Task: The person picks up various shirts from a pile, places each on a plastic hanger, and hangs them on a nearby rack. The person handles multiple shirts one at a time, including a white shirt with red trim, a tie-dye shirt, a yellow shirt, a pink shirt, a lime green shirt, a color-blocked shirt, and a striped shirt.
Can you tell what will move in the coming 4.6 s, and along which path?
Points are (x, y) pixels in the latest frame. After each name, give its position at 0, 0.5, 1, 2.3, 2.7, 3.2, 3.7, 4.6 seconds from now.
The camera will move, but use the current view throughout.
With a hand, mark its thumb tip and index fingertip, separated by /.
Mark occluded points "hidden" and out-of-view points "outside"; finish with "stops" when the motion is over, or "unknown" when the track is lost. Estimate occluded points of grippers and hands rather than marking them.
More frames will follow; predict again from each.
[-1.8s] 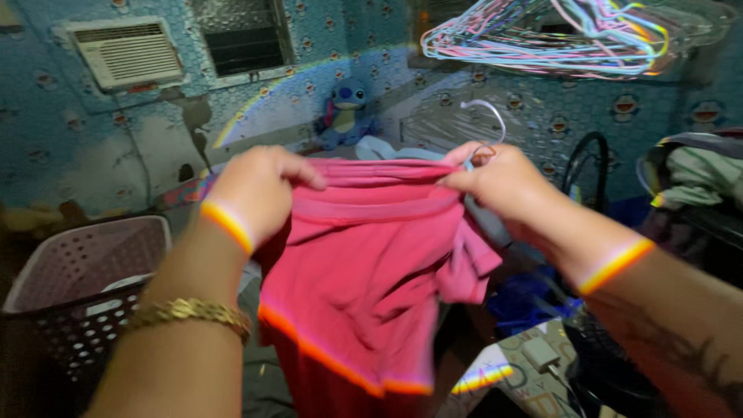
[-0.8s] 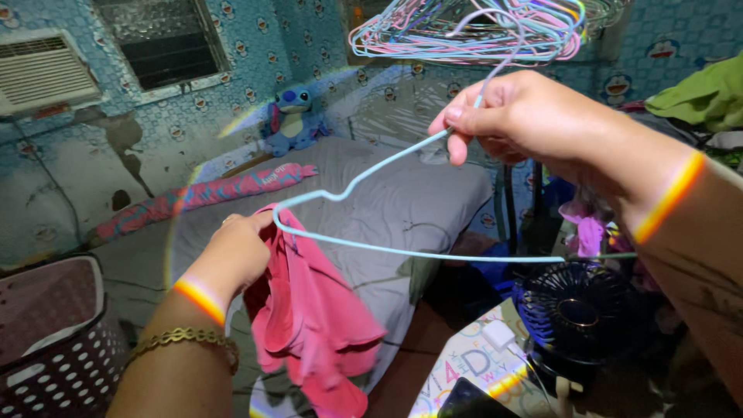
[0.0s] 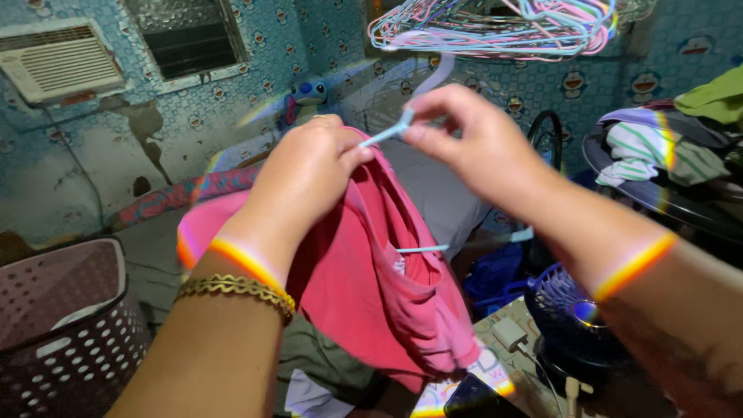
pink t-shirt: (366, 273) (355, 261) (361, 268) (328, 263) (362, 252) (341, 271) (352, 279) (178, 337)
pale blue hanger: (401, 174) (391, 137) (311, 165) (266, 148) (343, 92) (284, 104) (234, 108) (51, 21)
left hand: (370, 153)/(363, 151) (357, 120)/(348, 120) (270, 190)/(279, 200) (234, 162)/(239, 153) (141, 235)/(137, 217) (216, 158)/(214, 150) (145, 188)/(136, 173) outside
right hand: (412, 134)/(414, 117) (412, 224)/(415, 228) (486, 129)/(466, 136) (404, 162)/(406, 167) (474, 114)/(472, 126) (451, 141)/(455, 108) (485, 95)/(473, 92) (222, 46)/(236, 66)

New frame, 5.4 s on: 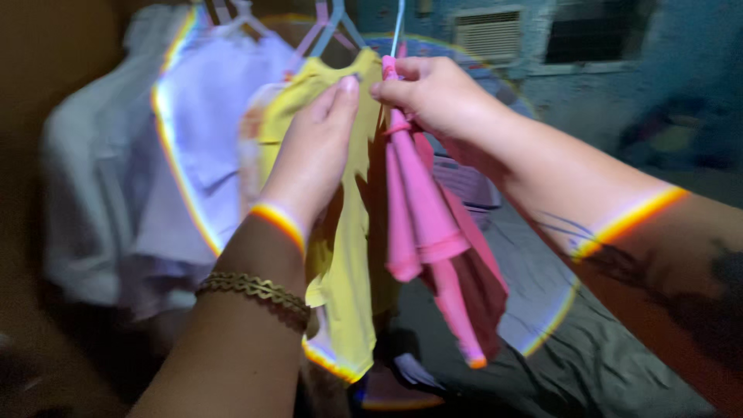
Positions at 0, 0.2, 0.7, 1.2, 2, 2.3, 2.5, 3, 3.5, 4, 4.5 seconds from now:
pink t-shirt: (441, 226) (373, 249) (328, 163) (328, 163) (328, 163) (328, 163) (328, 163) (328, 163) hidden hidden hidden
left hand: (352, 82)/(359, 81) (357, 96)/(346, 78) (519, 128)/(502, 105) outside unknown
right hand: (375, 87)/(368, 81) (356, 98)/(349, 99) (554, 108)/(536, 110) outside unknown

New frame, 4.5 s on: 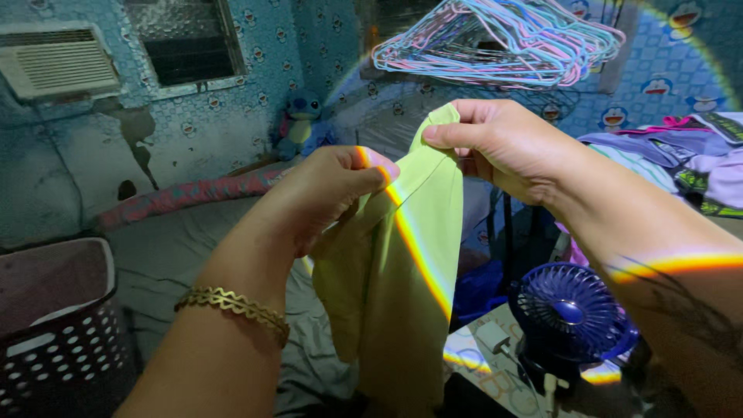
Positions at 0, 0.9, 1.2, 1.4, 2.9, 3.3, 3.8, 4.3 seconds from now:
lime green t-shirt: (395, 261) (485, 202) (448, 187) (409, 196) (293, 268) (315, 298) (346, 255) (283, 333)
blue hanger: hidden hidden hidden (476, 27) (334, 142) (390, 173) (409, 194) (415, 200)
left hand: (388, 174)/(397, 184) (391, 109)/(400, 113) (366, 80)/(394, 59) (378, 82)/(395, 57) (270, 140)/(289, 152) (273, 216)/(288, 185) (234, 231)/(270, 223) (236, 259)/(257, 227)
right hand: (432, 136)/(428, 136) (546, 79)/(554, 69) (517, 50)/(512, 49) (503, 59)/(509, 48) (415, 135)/(382, 148) (412, 119)/(395, 126) (393, 178)/(393, 171) (417, 150)/(407, 158)

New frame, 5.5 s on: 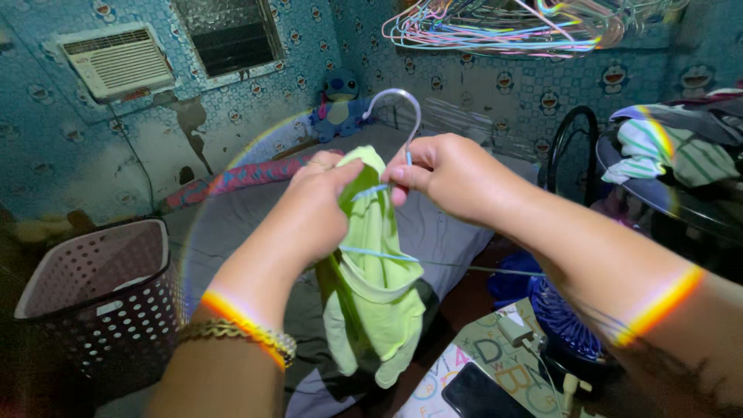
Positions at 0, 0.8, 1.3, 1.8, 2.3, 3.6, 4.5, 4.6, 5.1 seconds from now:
lime green t-shirt: (371, 279) (356, 284) (352, 287) (351, 272) (333, 293) (427, 248) (308, 344) (299, 341) (245, 251)
blue hanger: (395, 215) (378, 143) (316, 166) (272, 168) (294, 190) (409, 71) (243, 121) (197, 112) outside
left hand: (333, 201)/(366, 160) (343, 133)/(333, 139) (270, 184)/(278, 193) (238, 201)/(250, 206) (247, 207)/(247, 202) (213, 163)/(207, 157) (134, 177)/(135, 166) (85, 168)/(88, 156) (23, 163)/outside
right hand: (393, 174)/(390, 182) (408, 229)/(413, 236) (450, 191)/(444, 192) (465, 100)/(436, 130) (425, 173)/(428, 175) (553, 92)/(545, 110) (386, 160)/(375, 162) (360, 156)/(349, 159) (206, 15)/(202, 36)

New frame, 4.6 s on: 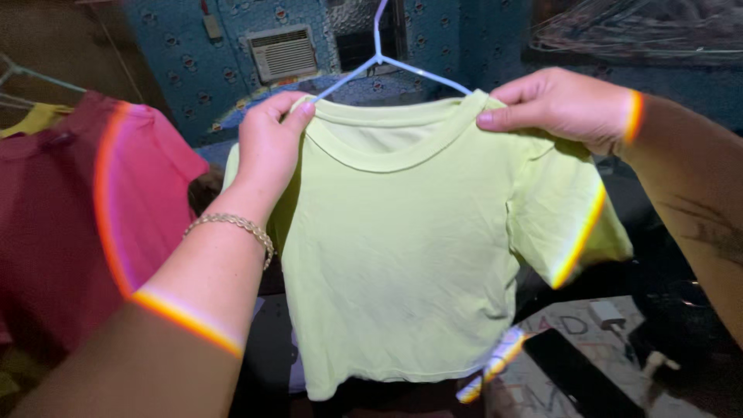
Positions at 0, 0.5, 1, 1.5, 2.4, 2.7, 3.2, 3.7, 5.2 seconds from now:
lime green t-shirt: (406, 244) (365, 184) (269, 215) (176, 250) hidden hidden hidden hidden (142, 181)
blue hanger: (381, 79) outside (199, 62) (162, 56) hidden hidden hidden hidden hidden
lavender, magenta and gray color-blocked shirt: outside outside outside outside outside outside (699, 198) outside (543, 123)
left hand: (312, 107)/(311, 102) (279, 102)/(254, 87) (187, 101)/(207, 100) (169, 102)/(169, 78) (691, 157)/(681, 153) outside outside unknown
right hand: (479, 116)/(468, 122) (395, 22)/(388, 35) (195, 102)/(197, 115) (162, 120)/(165, 139) outside outside outside outside outside

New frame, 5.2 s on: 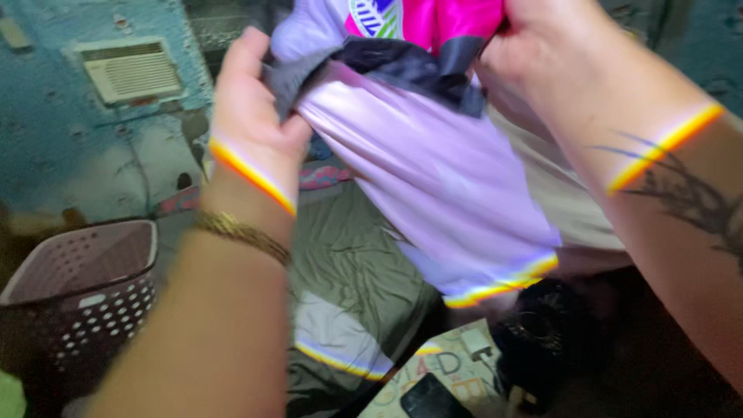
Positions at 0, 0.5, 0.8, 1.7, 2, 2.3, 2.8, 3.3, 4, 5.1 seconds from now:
lavender, magenta and gray color-blocked shirt: (424, 139) (386, 178) (359, 135) (355, 188) (370, 200) (352, 214) (305, 246) (270, 272) (259, 337) (233, 360)
pale pink hanger: hidden hidden hidden (414, 43) (391, 18) (365, 20) (389, 127) (352, 206) (340, 256) (213, 273)
left hand: (268, 27)/(301, 22) (349, 130)/(360, 145) (236, 30)/(258, 47) (320, 105)/(323, 105) (333, 114)/(337, 113) (319, 132)/(325, 129) (266, 162)/(273, 158) (185, 222)/(176, 174) (147, 264)/(179, 232) (167, 230)/(175, 222)
right hand: outside (324, 17)/(308, 13) (388, 41)/(387, 42) (474, 58)/(483, 57) (484, 19)/(486, 18) (469, 40)/(471, 45) (377, 90)/(364, 67) (298, 174)/(302, 180) (294, 212)/(290, 209) (168, 239)/(182, 238)

